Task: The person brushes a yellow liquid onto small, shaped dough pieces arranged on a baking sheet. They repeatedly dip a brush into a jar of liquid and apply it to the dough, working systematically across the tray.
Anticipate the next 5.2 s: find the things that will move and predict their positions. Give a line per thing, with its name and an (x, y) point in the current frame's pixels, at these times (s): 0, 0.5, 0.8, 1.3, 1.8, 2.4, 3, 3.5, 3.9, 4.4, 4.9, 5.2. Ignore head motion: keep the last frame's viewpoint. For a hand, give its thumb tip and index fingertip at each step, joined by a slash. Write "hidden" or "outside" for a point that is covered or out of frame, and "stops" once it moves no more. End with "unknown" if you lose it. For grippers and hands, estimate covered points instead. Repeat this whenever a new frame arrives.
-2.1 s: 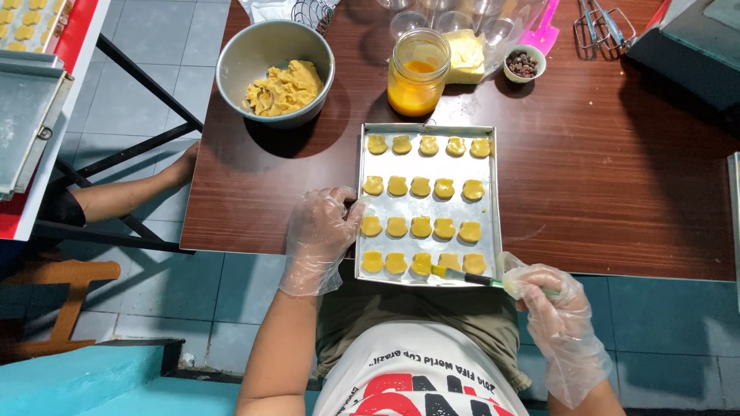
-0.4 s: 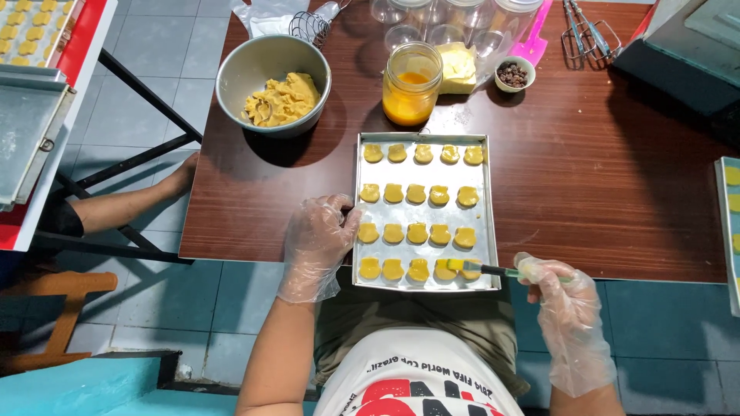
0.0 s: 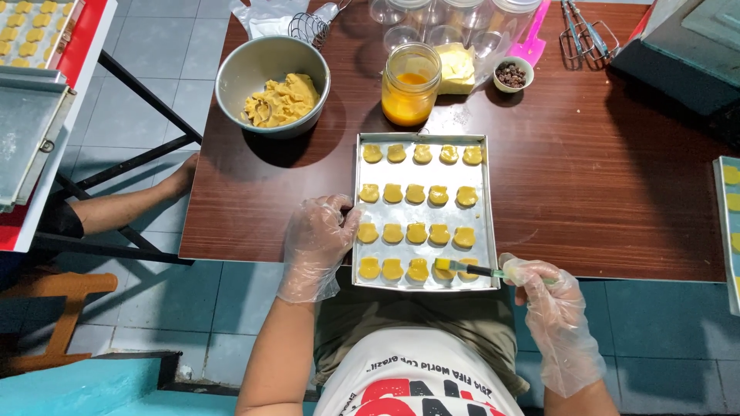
small pastry brush with green and black handle: (493, 273) (497, 279) (512, 277) (511, 280) (526, 273) (539, 277) (542, 275) (539, 273) (542, 273) (562, 251) (538, 86) (496, 40)
left hand: (360, 211)/(347, 204) (361, 211)/(347, 204) (362, 212)/(348, 204) (362, 212)/(348, 203) (360, 212)/(348, 205) (361, 211)/(348, 204) (361, 212)/(348, 204) (363, 211)/(349, 203) (361, 211)/(348, 204) (359, 204)/(347, 206) (357, 132)/(356, 138) (364, 131)/(361, 133)
right hand: (526, 275)/(518, 270) (527, 280)/(521, 278) (547, 278)/(534, 277) (548, 281)/(534, 281) (561, 272)/(549, 275) (574, 273)/(561, 280) (580, 274)/(566, 282) (574, 272)/(560, 279) (579, 268)/(565, 277) (597, 248)/(595, 254) (582, 68)/(579, 77) (550, 10)/(533, 25)

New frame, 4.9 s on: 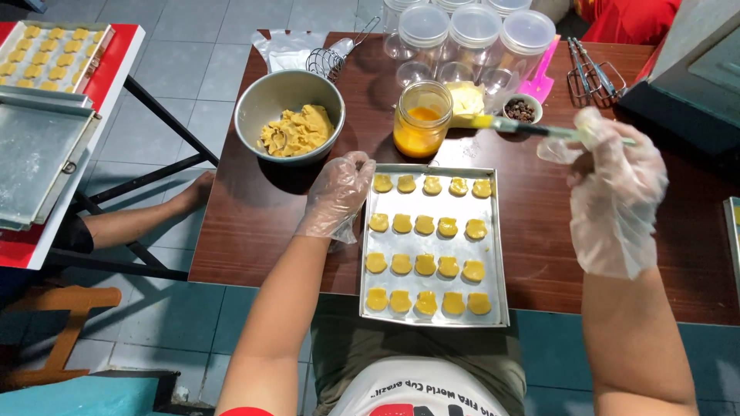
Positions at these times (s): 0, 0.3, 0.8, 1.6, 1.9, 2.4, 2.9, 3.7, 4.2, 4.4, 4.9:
small pastry brush with green and black handle: (548, 131) (507, 84) (454, 88) (455, 90) (453, 91) (477, 96) (430, 171) (439, 173) (423, 175) (436, 174) (435, 180)
right hand: (593, 117)/(589, 123) (560, 62)/(543, 72) (471, 66)/(462, 81) (465, 68)/(460, 73) (471, 70)/(463, 80) (508, 76)/(513, 90) (459, 167)/(446, 162) (464, 167)/(453, 161) (448, 172)/(439, 166) (463, 168)/(453, 164) (461, 174)/(448, 170)

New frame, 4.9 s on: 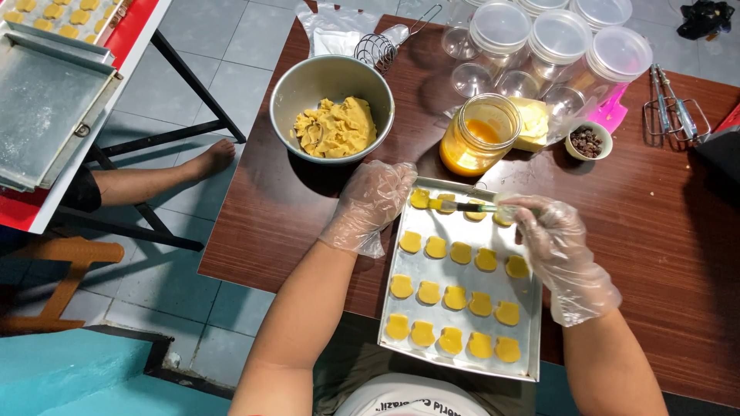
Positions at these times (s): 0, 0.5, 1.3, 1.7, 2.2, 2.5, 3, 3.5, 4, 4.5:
small pastry brush with green and black handle: (480, 208) (468, 209) (489, 200) (470, 200) (489, 198) (495, 202) (487, 204) (495, 207) (503, 208) (510, 207)
right hand: (512, 207)/(497, 200) (499, 207)/(487, 198) (527, 202)/(516, 194) (501, 205)/(488, 197) (527, 195)/(519, 194) (529, 194)/(523, 195) (524, 202)/(511, 202) (532, 200)/(518, 203) (548, 202)/(532, 205) (557, 209)/(543, 207)

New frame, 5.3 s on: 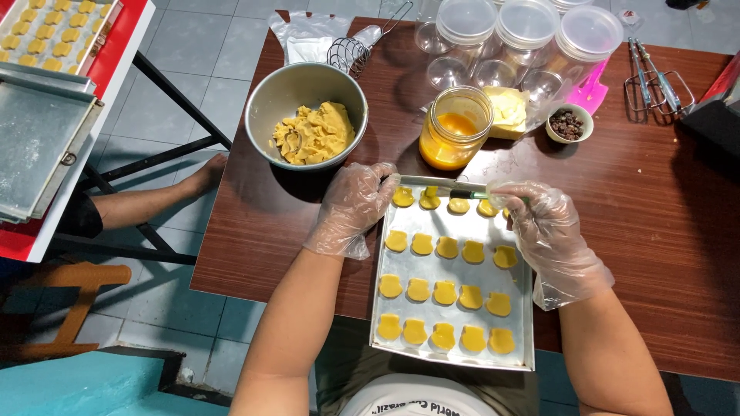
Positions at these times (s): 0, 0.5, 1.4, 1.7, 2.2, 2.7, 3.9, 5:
small pastry brush with green and black handle: (474, 194) (523, 188) (508, 188) (525, 188) (527, 192) (507, 197) (513, 203) (551, 186)
right hand: (509, 198)/(493, 198) (585, 182)/(563, 190) (521, 179)/(519, 173) (543, 176)/(542, 173) (542, 182)/(538, 175) (518, 193)/(521, 188) (535, 201)/(531, 195) (574, 177)/(576, 168)

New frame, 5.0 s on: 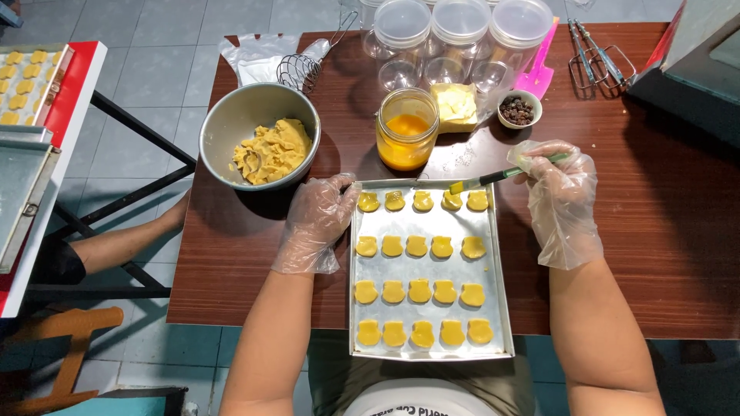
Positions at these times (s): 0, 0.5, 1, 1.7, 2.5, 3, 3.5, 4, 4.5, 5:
small pastry brush with green and black handle: (506, 173) (508, 176) (497, 182) (518, 177) (498, 180) (519, 178) (518, 183) (518, 185) (518, 189) (523, 190)
right hand: (526, 162)/(526, 153) (519, 164)/(519, 159) (511, 168)/(508, 164) (537, 166)/(537, 163) (510, 171)/(511, 169) (535, 166)/(532, 162) (533, 171)/(526, 164) (530, 171)/(522, 164) (532, 181)/(525, 171) (543, 188)/(530, 175)

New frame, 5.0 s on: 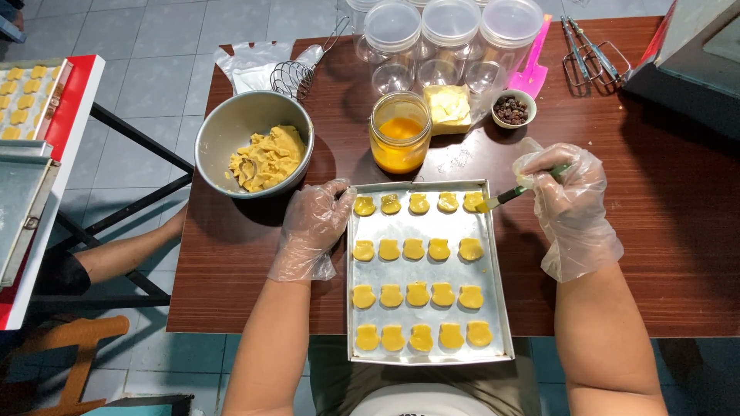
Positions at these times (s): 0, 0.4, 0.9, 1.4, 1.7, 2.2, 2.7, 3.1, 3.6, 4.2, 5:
small pastry brush with green and black handle: (519, 190) (510, 186) (491, 188) (409, 229) (400, 239) (412, 234) (417, 235) (398, 247) (397, 251) (406, 240) (431, 224)
right hand: (540, 187)/(526, 174) (524, 177)/(514, 170) (520, 175)/(519, 178) (439, 228)/(424, 227) (425, 239)/(406, 236) (444, 232)/(425, 228) (447, 228)/(427, 228) (424, 241)/(406, 241) (421, 247)/(404, 248) (429, 236)/(412, 235) (451, 216)/(442, 221)

